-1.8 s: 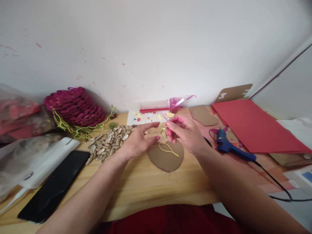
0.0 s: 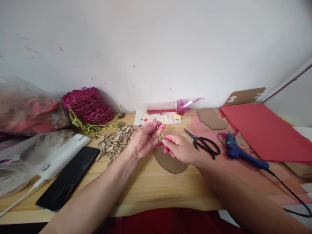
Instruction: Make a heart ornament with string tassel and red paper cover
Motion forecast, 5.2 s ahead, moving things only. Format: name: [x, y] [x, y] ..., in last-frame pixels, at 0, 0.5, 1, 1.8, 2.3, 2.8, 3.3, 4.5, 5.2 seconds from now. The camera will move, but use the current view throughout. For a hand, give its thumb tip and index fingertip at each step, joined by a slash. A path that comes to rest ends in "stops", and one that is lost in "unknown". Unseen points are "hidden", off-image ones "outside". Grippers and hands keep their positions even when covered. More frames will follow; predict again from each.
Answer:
yellow-green string piece: [160, 136] [158, 134] [159, 132] [160, 134] [165, 135] [170, 133] [172, 133] [173, 132] [169, 130]
left hand: [155, 124]/[156, 123] [154, 121]/[155, 122] [155, 123]/[156, 123] [165, 128]/[161, 129] [173, 135]/[170, 138] [175, 138]/[172, 140] [177, 138]/[174, 140] [174, 136]/[171, 137] [166, 131]/[164, 133]
right hand: [162, 139]/[161, 149] [165, 141]/[160, 136] [160, 137]/[161, 146] [162, 142]/[161, 147] [165, 135]/[161, 135] [168, 130]/[168, 133] [172, 125]/[173, 127] [177, 122]/[178, 124] [176, 121]/[177, 121]

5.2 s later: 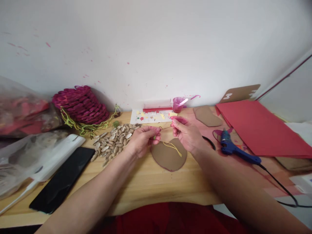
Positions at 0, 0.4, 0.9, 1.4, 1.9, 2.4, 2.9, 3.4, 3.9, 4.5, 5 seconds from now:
yellow-green string piece: [165, 128] [158, 128] [160, 128] [160, 130] [160, 130] [161, 130] [164, 129] [165, 130] [164, 130] stops
left hand: [163, 130]/[160, 131] [158, 123]/[155, 125] [163, 126]/[159, 129] [161, 125]/[157, 127] [161, 125]/[158, 127] [160, 125]/[156, 127] [167, 130]/[162, 133] [169, 132]/[163, 134] [166, 131]/[162, 132] [161, 132]/[162, 133] [161, 132]/[162, 132]
right hand: [172, 120]/[173, 119] [170, 120]/[170, 128] [161, 130]/[159, 129] [166, 127]/[166, 130] [160, 130]/[160, 128] [161, 133]/[162, 134] [167, 124]/[169, 119] [169, 123]/[171, 119] [167, 126]/[169, 125] [164, 129]/[166, 128] [163, 130]/[165, 131]

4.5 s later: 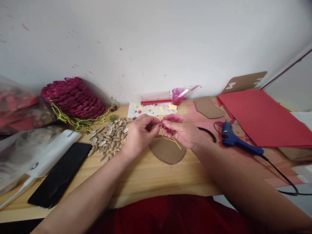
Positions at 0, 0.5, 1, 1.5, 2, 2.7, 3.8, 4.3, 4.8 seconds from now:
yellow-green string piece: [162, 125] [162, 125] [162, 126] [163, 126] [163, 125] [157, 130] [160, 132] [160, 134] [157, 130]
left hand: [159, 124]/[161, 126] [159, 124]/[161, 125] [159, 126]/[160, 126] [162, 127]/[162, 127] [167, 128]/[163, 123] [162, 120]/[157, 122] [168, 125]/[164, 129] [168, 125]/[164, 129] [160, 120]/[156, 123]
right hand: [162, 122]/[164, 121] [161, 123]/[163, 124] [163, 125]/[163, 126] [162, 126]/[166, 128] [162, 126]/[164, 126] [158, 126]/[160, 130] [163, 118]/[165, 121] [163, 117]/[165, 121] [161, 129]/[163, 130]

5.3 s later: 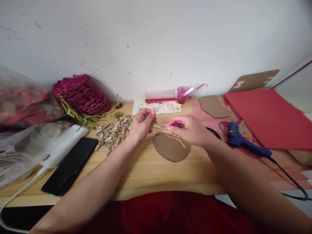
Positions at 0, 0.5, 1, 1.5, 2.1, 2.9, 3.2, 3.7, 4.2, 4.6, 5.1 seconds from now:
yellow-green string piece: [158, 125] [165, 118] [163, 122] [167, 123] [167, 127] [163, 132] [163, 133] [166, 124] [167, 121] [166, 119] [163, 120]
left hand: [158, 112]/[154, 117] [166, 117]/[162, 121] [169, 120]/[166, 123] [168, 118]/[167, 123] [173, 123]/[168, 124] [169, 120]/[160, 122] [170, 122]/[163, 123] [171, 124]/[169, 120] [171, 125]/[165, 124] [169, 122]/[163, 122] [166, 119]/[160, 119]
right hand: [167, 127]/[168, 130] [172, 111]/[175, 117] [164, 119]/[161, 120] [168, 116]/[169, 119] [170, 114]/[173, 118] [167, 117]/[169, 121] [166, 120]/[170, 123] [174, 111]/[175, 114] [175, 111]/[176, 113] [179, 106]/[178, 107] [165, 123]/[166, 126]

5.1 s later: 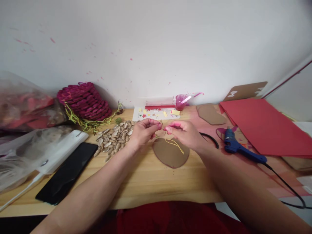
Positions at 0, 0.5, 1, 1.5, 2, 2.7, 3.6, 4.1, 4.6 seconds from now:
yellow-green string piece: [162, 125] [165, 126] [166, 129] [166, 129] [164, 127] [165, 128] [160, 128] [155, 131] [158, 137]
left hand: [165, 125]/[159, 125] [168, 129]/[163, 129] [164, 129]/[165, 130] [166, 129]/[165, 123] [162, 127]/[163, 127] [166, 128]/[161, 126] [158, 119]/[155, 123] [153, 115]/[148, 120] [165, 122]/[160, 125]
right hand: [164, 129]/[165, 132] [170, 122]/[172, 123] [166, 128]/[169, 128] [165, 128]/[167, 130] [163, 129]/[165, 129] [167, 129]/[169, 129] [164, 129]/[165, 131] [161, 136]/[162, 139] [166, 128]/[164, 132]

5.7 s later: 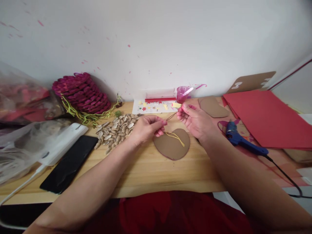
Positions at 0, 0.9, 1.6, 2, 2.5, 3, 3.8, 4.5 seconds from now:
yellow-green string piece: [170, 118] [169, 122] [169, 121] [166, 118] [165, 117] [163, 116] [163, 123] [163, 118]
left hand: [170, 122]/[166, 125] [172, 125]/[168, 125] [168, 124]/[165, 125] [165, 120]/[161, 123] [165, 117]/[160, 120] [162, 114]/[158, 117] [165, 120]/[163, 122] [166, 119]/[162, 118]
right hand: [180, 103]/[183, 108] [170, 116]/[173, 120] [172, 116]/[174, 119] [172, 118]/[175, 121] [169, 125]/[169, 126] [170, 125]/[170, 125] [169, 127]/[165, 127] [168, 125]/[161, 123]

